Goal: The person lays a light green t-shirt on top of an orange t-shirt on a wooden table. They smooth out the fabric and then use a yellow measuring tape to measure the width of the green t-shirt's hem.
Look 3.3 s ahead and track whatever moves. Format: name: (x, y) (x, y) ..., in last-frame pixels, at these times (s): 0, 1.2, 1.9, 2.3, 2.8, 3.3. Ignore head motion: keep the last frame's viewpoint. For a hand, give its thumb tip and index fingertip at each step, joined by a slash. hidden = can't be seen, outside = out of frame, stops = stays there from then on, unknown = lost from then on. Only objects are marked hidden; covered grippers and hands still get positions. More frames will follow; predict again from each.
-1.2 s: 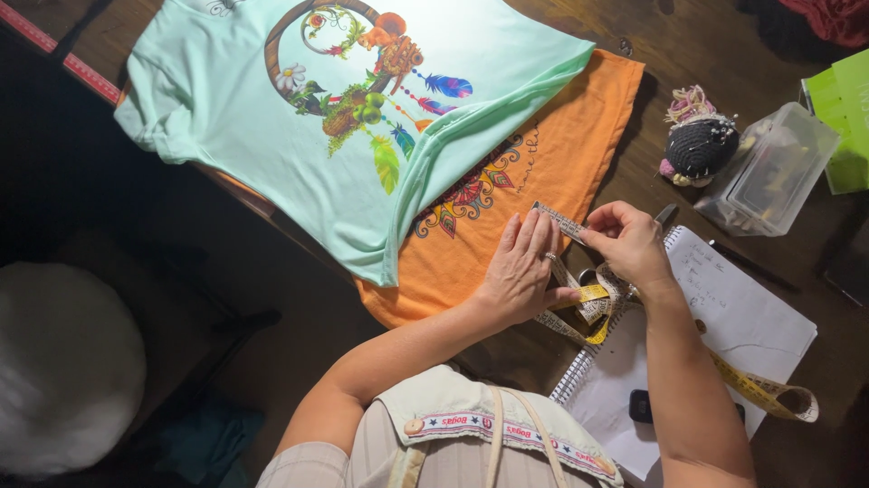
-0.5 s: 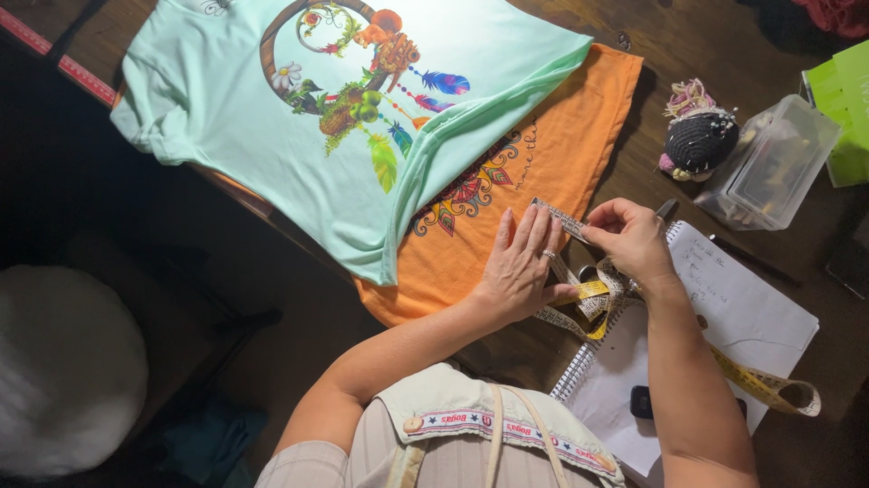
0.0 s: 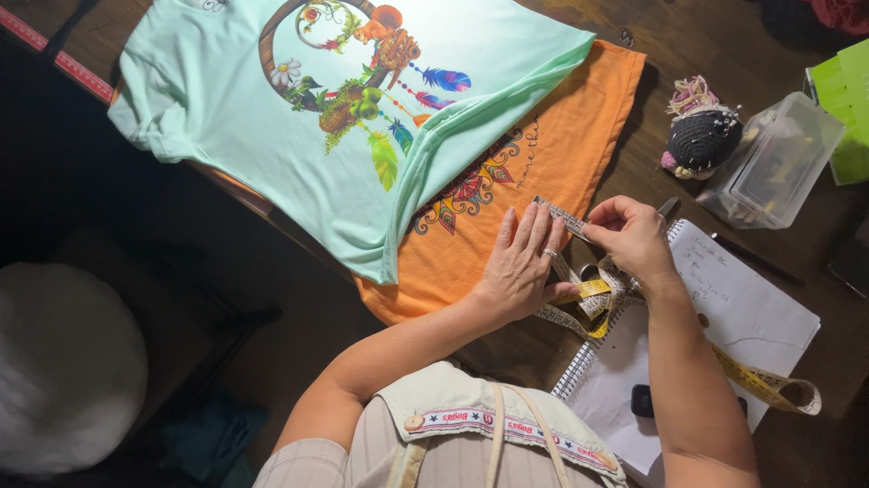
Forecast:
left hand: (580, 293)/(560, 219) (580, 296)/(558, 220) (579, 296)/(558, 221) (576, 294)/(559, 220) (577, 296)/(562, 223) (559, 256)/(547, 228)
right hand: (583, 232)/(587, 220) (583, 231)/(587, 221) (584, 232)/(588, 220) (584, 231)/(589, 220) (582, 231)/(587, 221) (554, 218)/(554, 203)

